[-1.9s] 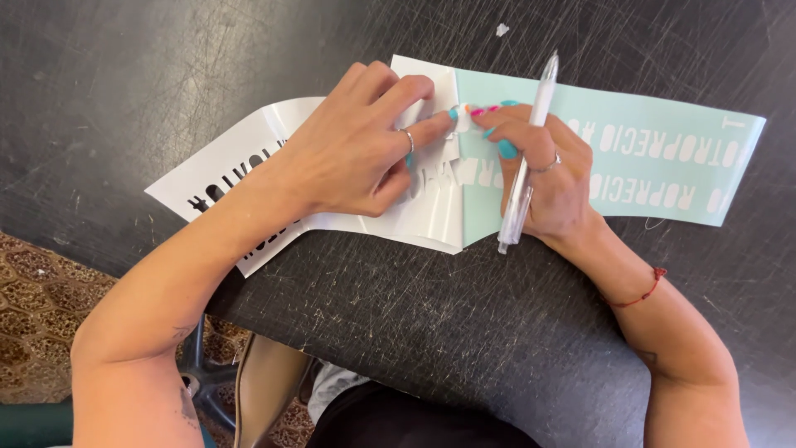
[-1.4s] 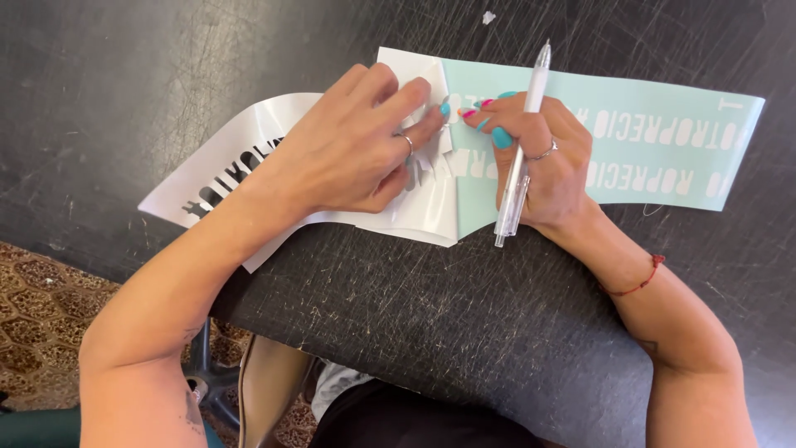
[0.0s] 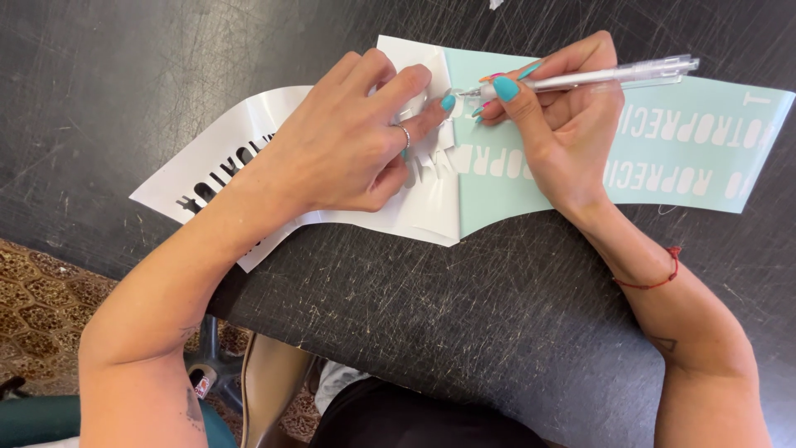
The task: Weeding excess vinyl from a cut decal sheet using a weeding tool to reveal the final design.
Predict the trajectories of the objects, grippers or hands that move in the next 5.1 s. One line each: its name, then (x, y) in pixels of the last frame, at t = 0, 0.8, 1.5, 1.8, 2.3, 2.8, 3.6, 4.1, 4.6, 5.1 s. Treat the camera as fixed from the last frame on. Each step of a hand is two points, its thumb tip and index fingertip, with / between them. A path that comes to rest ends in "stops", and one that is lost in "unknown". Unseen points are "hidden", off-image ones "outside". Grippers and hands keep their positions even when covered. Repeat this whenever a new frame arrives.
white weeding pen: (575, 80) (583, 81) (579, 90) (591, 87) (586, 88) (586, 88) (587, 88) (592, 87) (556, 150) (486, 194)
left hand: (401, 148)/(441, 108) (397, 151)/(444, 108) (399, 148)/(449, 101) (402, 144)/(457, 106) (393, 142)/(435, 114) (404, 146)/(470, 96) (387, 150)/(443, 103) (394, 150)/(457, 97) (400, 157)/(456, 93) (406, 154)/(457, 83)
right hand: (500, 77)/(543, 77) (503, 78)/(544, 77) (498, 90)/(539, 88) (507, 87)/(549, 87) (506, 87)/(548, 87) (505, 87)/(547, 87) (507, 87)/(548, 89) (505, 90)/(549, 93) (535, 124)/(508, 108) (468, 162)/(468, 107)

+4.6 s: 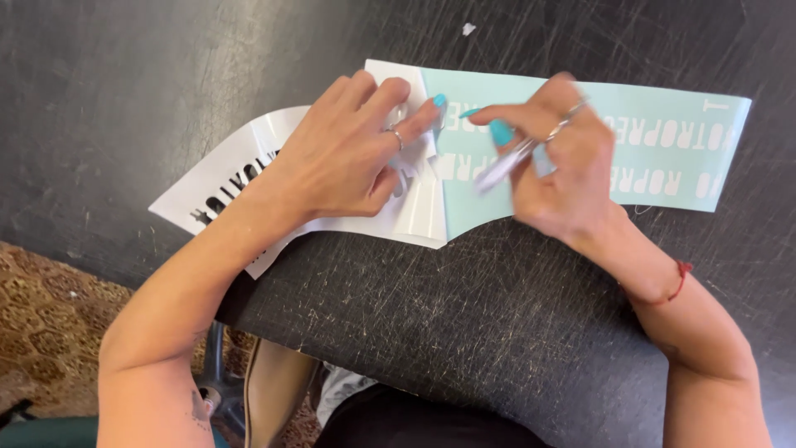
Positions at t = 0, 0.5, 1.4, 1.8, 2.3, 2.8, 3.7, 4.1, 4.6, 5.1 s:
white weeding pen: (522, 152) (467, 196) (456, 196) (466, 196) (585, 178) (521, 113) (513, 112) stops
white excess vinyl strip with letter cutouts: (308, 165) (302, 168) (296, 170) (291, 167) (298, 166) (299, 161) (292, 161) stops
left hand: (388, 165)/(434, 106) (393, 162)/(434, 98) (374, 170)/(414, 105) (362, 160)/(402, 111) (362, 162)/(407, 110) (359, 156)/(406, 107) (361, 155)/(407, 107) (365, 158)/(406, 114) stops
right hand: (502, 129)/(478, 117) (450, 168)/(447, 119) (445, 159)/(443, 118) (460, 163)/(440, 114) (549, 123)/(515, 96) (463, 106)/(483, 104) (462, 105)/(478, 106) (464, 104)/(481, 107) (461, 105)/(478, 108) (455, 107)/(473, 108)

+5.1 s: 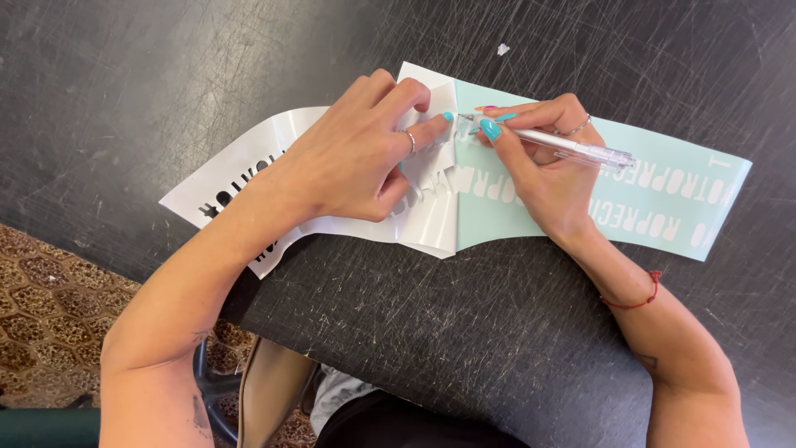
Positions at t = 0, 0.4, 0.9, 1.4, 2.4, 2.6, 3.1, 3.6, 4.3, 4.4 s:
white weeding pen: (547, 139) (547, 136) (552, 135) (535, 152) (503, 163) (542, 169) (579, 196) (546, 226) (530, 228) (528, 229)
white excess vinyl strip with letter cutouts: (320, 169) (320, 169) (318, 169) (317, 168) (309, 179) (314, 179) (323, 186) stops
left hand: (396, 168)/(440, 126) (395, 170)/(440, 126) (393, 165)/(435, 123) (388, 165)/(426, 128) (377, 176)/(417, 124) (379, 175)/(416, 127) (427, 216)/(423, 126) (413, 204)/(422, 122) (393, 203)/(422, 121) (393, 204)/(422, 119)
right hand: (492, 125)/(511, 128) (498, 121)/(516, 126) (501, 120)/(521, 128) (506, 151)/(498, 143) (492, 170)/(472, 142) (501, 179)/(506, 167) (562, 179)/(549, 146) (500, 212)/(511, 213) (486, 215)/(489, 216) (485, 218)/(486, 218)

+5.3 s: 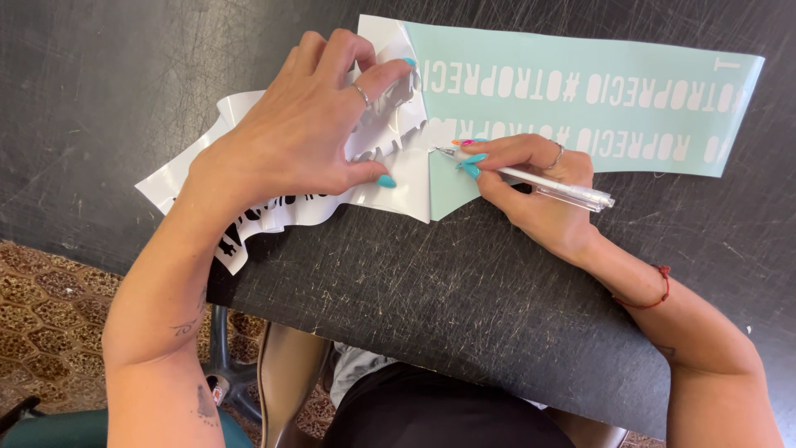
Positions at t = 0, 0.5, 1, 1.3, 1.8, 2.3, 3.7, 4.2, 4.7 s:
white weeding pen: (526, 177) (562, 153) (483, 185) (485, 187) (528, 199) (611, 211) (589, 211) (581, 211) (583, 216)
mint green decal sheet with white letters: (585, 107) (585, 107) (577, 114) (580, 117) (613, 119) (667, 131) (653, 130) stops
white excess vinyl strip with letter cutouts: (305, 152) (307, 154) (295, 152) (284, 144) (282, 160) (365, 198) (375, 206) stops
left hand: (381, 172)/(401, 69) (379, 175)/(401, 69) (365, 170)/(398, 70) (352, 164)/(399, 72) (378, 195)/(409, 85) (440, 219)/(473, 152) (432, 213)/(488, 172) (430, 213)/(492, 176) (440, 220)/(493, 176)
right hand: (479, 168)/(481, 173) (504, 145)/(513, 144) (444, 198)/(470, 191) (449, 200)/(476, 193) (494, 216)/(510, 202) (579, 225)/(573, 201) (566, 202)/(551, 204) (559, 199)/(544, 201) (561, 203)/(544, 206)

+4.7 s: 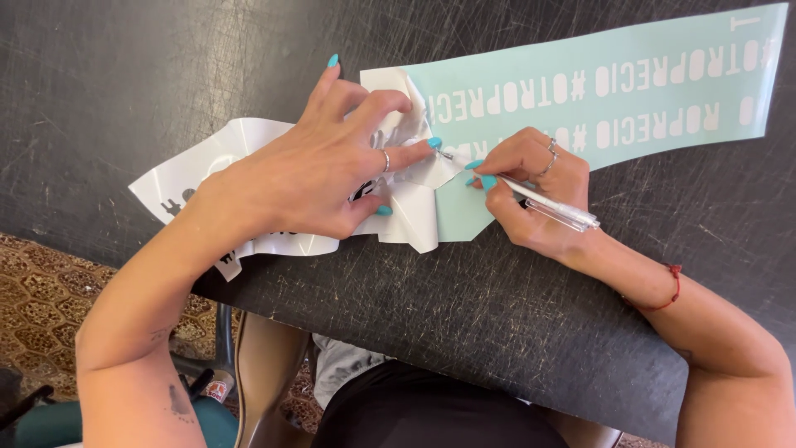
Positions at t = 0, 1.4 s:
white weeding pen: (520, 189) (474, 199)
mint green decal sheet with white letters: (591, 102) (561, 109)
white excess vinyl strip with letter cutouts: (306, 184) (286, 198)
left hand: (379, 197)/(428, 151) (362, 210)/(398, 154)
right hand: (499, 176)/(481, 179) (441, 211)/(452, 200)

